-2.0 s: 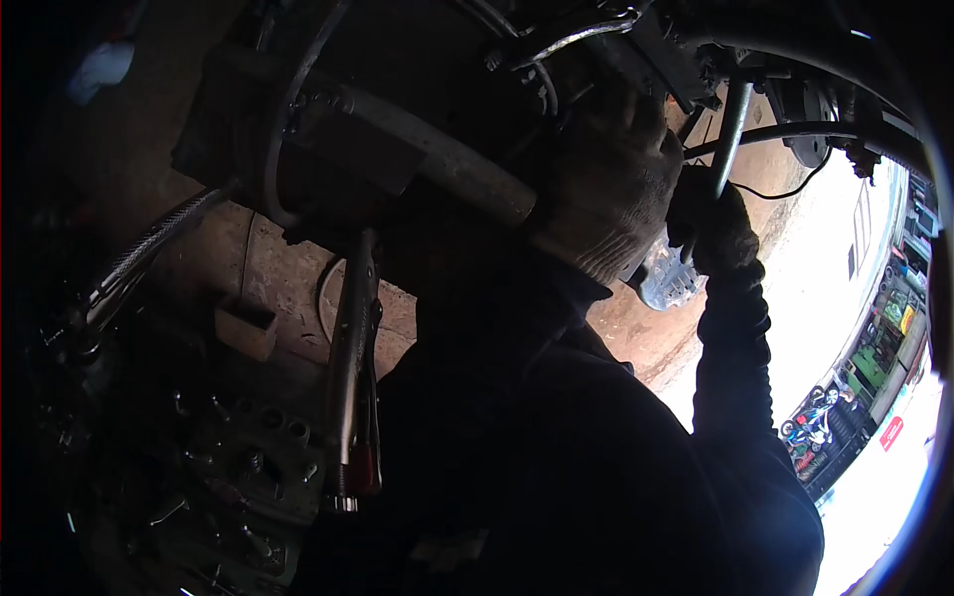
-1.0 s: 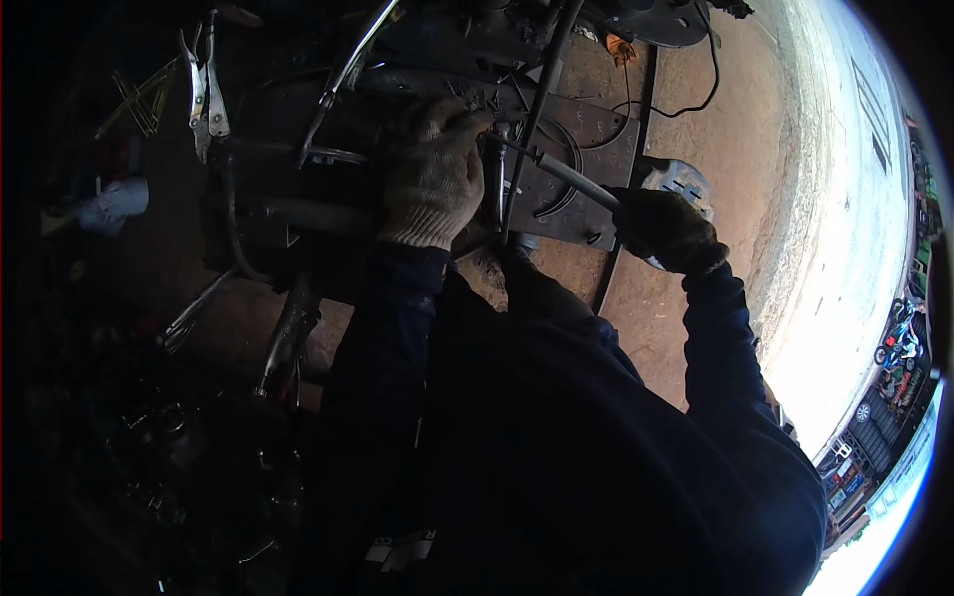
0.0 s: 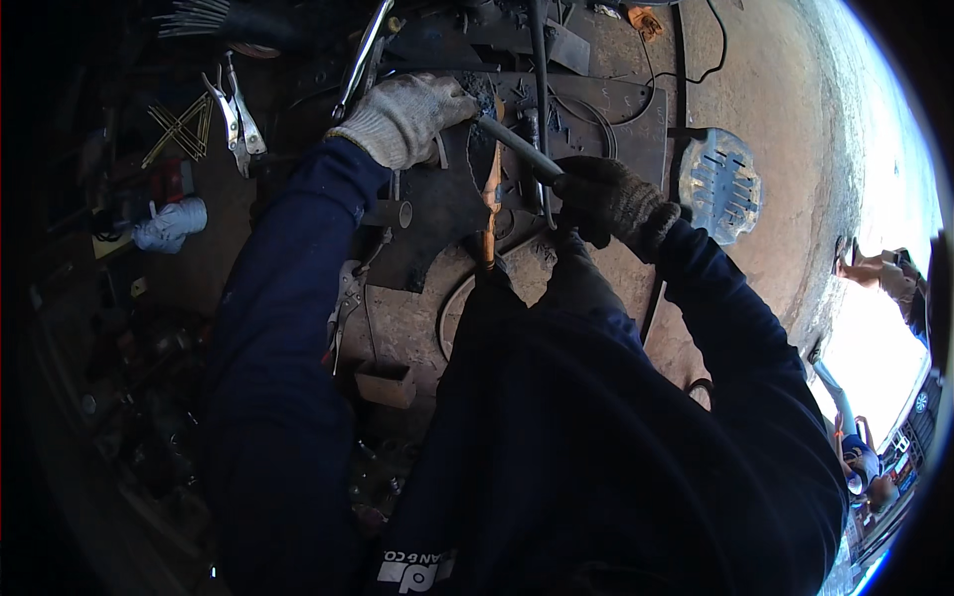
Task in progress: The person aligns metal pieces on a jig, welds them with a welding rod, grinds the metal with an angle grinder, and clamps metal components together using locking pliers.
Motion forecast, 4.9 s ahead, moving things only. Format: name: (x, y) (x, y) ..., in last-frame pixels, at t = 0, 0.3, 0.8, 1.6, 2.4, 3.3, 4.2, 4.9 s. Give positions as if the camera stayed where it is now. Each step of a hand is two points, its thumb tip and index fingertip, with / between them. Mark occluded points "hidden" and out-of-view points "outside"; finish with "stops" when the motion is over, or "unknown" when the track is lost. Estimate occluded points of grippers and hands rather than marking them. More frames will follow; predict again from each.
short silver metal pipe: (523, 150) (501, 181) (463, 204) (467, 213) (455, 215) (454, 222) (432, 224) (429, 226)
thin curved steel rod: (459, 109) (459, 118) (464, 122) (464, 126) (468, 124) (472, 134) stops
left hand: (426, 145)/(468, 110) (431, 152)/(459, 128) (443, 150)/(465, 133) (443, 147)/(467, 131) (447, 146)/(472, 137) stops
right hand: (555, 186)/(543, 181) (524, 217)/(521, 206) (480, 235)/(507, 207) (496, 244)/(487, 240) (483, 243)/(478, 239) (470, 249)/(468, 239) (443, 255)/(478, 227) (448, 256)/(493, 229)

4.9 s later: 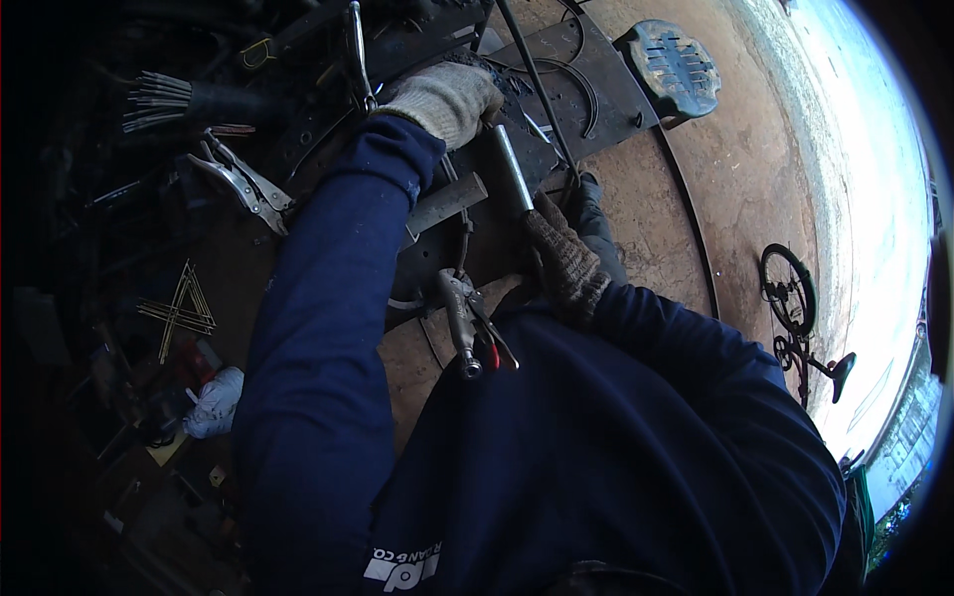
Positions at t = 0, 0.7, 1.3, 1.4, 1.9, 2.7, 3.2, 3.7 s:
short silver metal pipe: (514, 171) (623, 201) (622, 107) (605, 88) (575, 70) (592, 89) (589, 113) (589, 113)
thin curved steel rod: (489, 109) (487, 103) (478, 143) (488, 127) (413, 119) (292, 332) (329, 287) (342, 307)
left hand: (468, 127)/(481, 117) (481, 112)/(487, 94) (471, 150)/(486, 140) (480, 137)/(497, 127) (349, 78)/(349, 78) (226, 308)/(238, 297) (282, 249)/(294, 242) (293, 275)/(307, 263)
right hand: (534, 213)/(550, 180) (641, 243)/(619, 236) (619, 142)/(616, 126) (611, 126)/(609, 100) (599, 101)/(595, 89) (609, 143)/(603, 111) (603, 269)/(609, 243) (432, 353)/(424, 317)

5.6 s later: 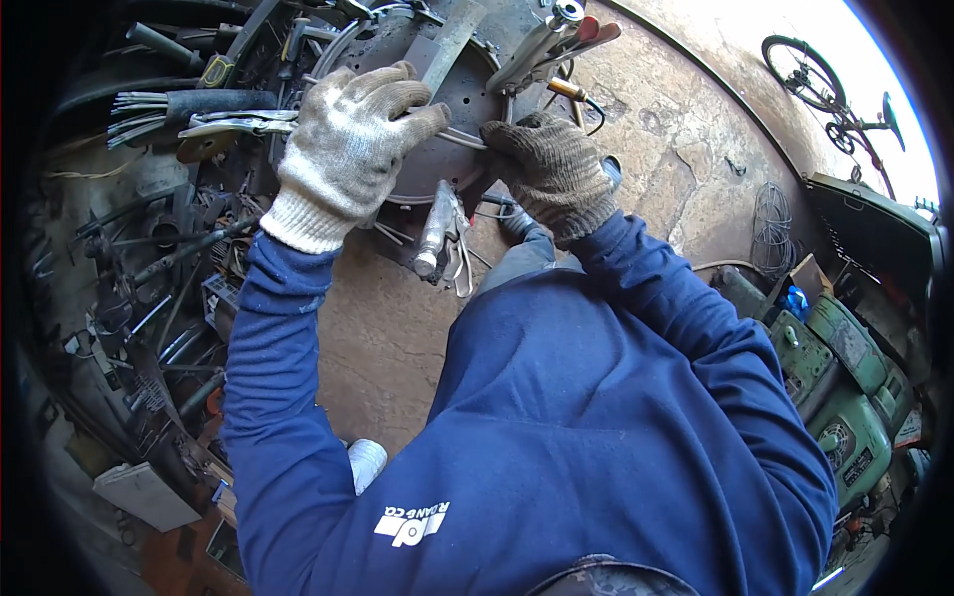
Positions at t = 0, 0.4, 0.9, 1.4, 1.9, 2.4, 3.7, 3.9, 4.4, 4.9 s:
thin curved steel rod: (405, 122) (404, 122) (422, 126) (418, 131) (422, 130) (421, 134) (426, 133) (425, 132) (427, 129) (421, 124)
left hand: (404, 134)/(436, 113) (406, 136)/(445, 112) (413, 134)/(445, 112) (414, 137)/(443, 117) (422, 135)/(447, 118) (416, 133)/(442, 118) (417, 136)/(444, 120) (417, 135)/(443, 119) (416, 132)/(445, 116) (427, 127)/(447, 114)
right hand: (486, 159)/(494, 144) (489, 156)/(492, 135) (556, 180)/(566, 149) (498, 165)/(499, 143) (526, 191)/(541, 145) (492, 166)/(500, 144) (520, 179)/(527, 145) (519, 179)/(525, 145) (519, 179)/(525, 146) (532, 186)/(537, 156)

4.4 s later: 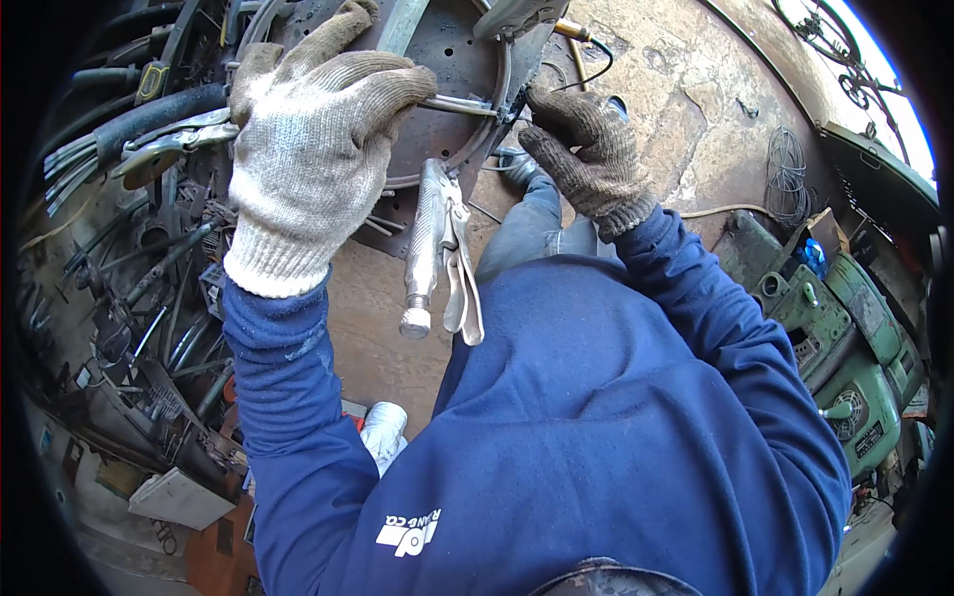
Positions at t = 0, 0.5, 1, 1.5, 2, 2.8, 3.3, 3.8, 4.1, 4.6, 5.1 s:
thin curved steel rod: (400, 98) (390, 93) (391, 91) (397, 85) (398, 85) (394, 90) (397, 99) (376, 109) (380, 127) (382, 135) (387, 91)
left hand: (386, 103)/(421, 78) (399, 96)/(424, 75) (400, 99)/(426, 74) (396, 96)/(423, 73) (396, 96)/(427, 73) (396, 98)/(423, 74) (395, 105)/(429, 81) (398, 112)/(423, 96) (411, 132)/(434, 108) (407, 119)/(427, 103) (401, 101)/(435, 84)
right hand: (524, 141)/(527, 100) (540, 147)/(543, 110) (556, 142)/(561, 113) (502, 125)/(504, 93) (499, 126)/(498, 94) (626, 132)/(626, 113) (603, 144)/(603, 125) outside unknown

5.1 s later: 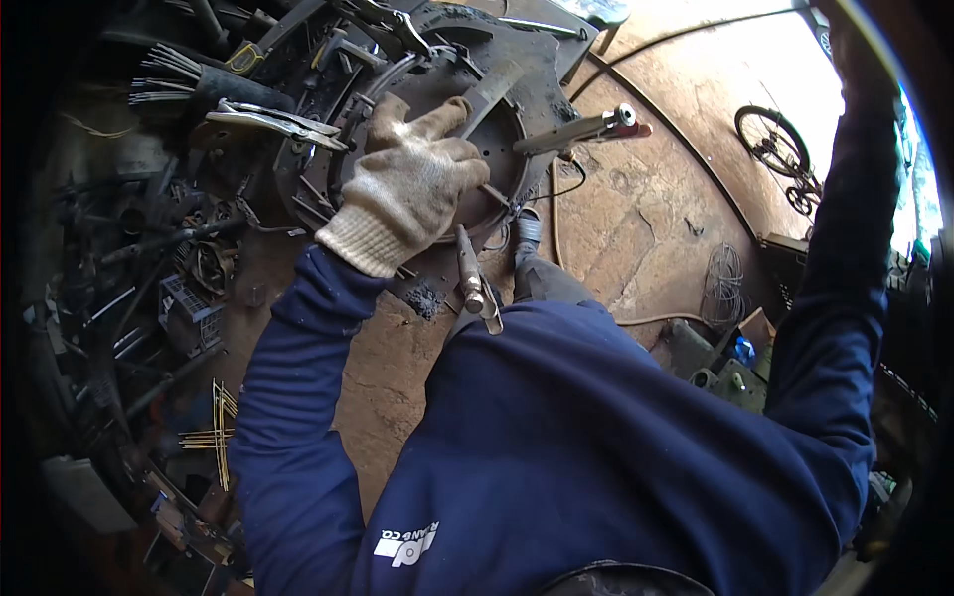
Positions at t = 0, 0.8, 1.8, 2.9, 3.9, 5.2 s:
welding electrode holder with rod: hidden (605, 338) (549, 324) (541, 324) (543, 324) (606, 289)

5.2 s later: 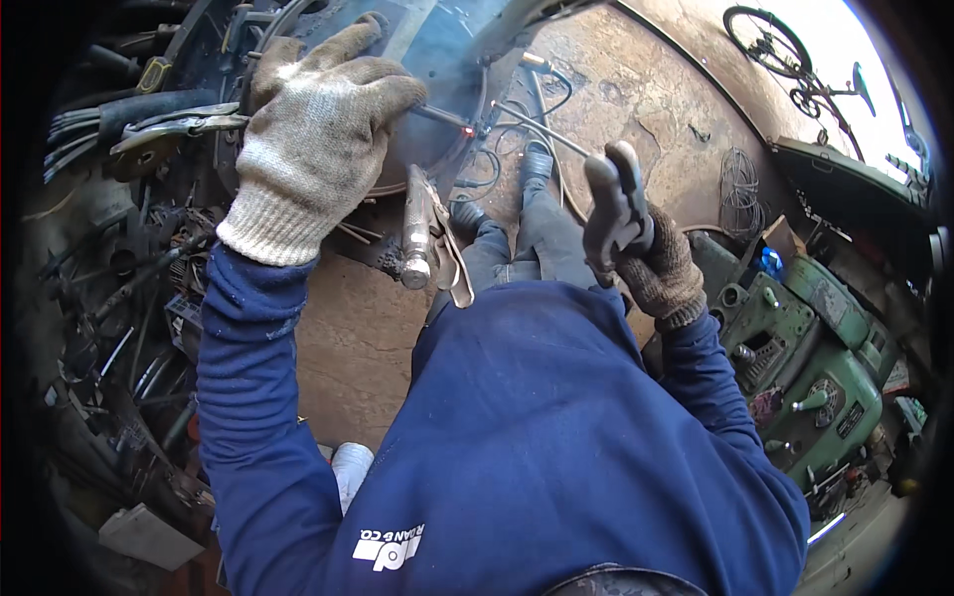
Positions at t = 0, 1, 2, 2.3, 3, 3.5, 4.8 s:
welding electrode holder with rod: (619, 212) (623, 171) (632, 171) (628, 173) (639, 177) (627, 166) (615, 171)
left hand: (374, 110)/(414, 85) (358, 127)/(405, 99) (365, 121)/(406, 92) (371, 126)/(414, 96) (357, 141)/(400, 106) (371, 132)/(406, 100) (357, 140)/(382, 108)
right hand: (608, 261)/(623, 206) (628, 217)/(628, 171) (635, 217)/(635, 172) (633, 217)/(632, 170) (625, 215)/(621, 181) (634, 211)/(630, 166) (626, 213)/(624, 177)

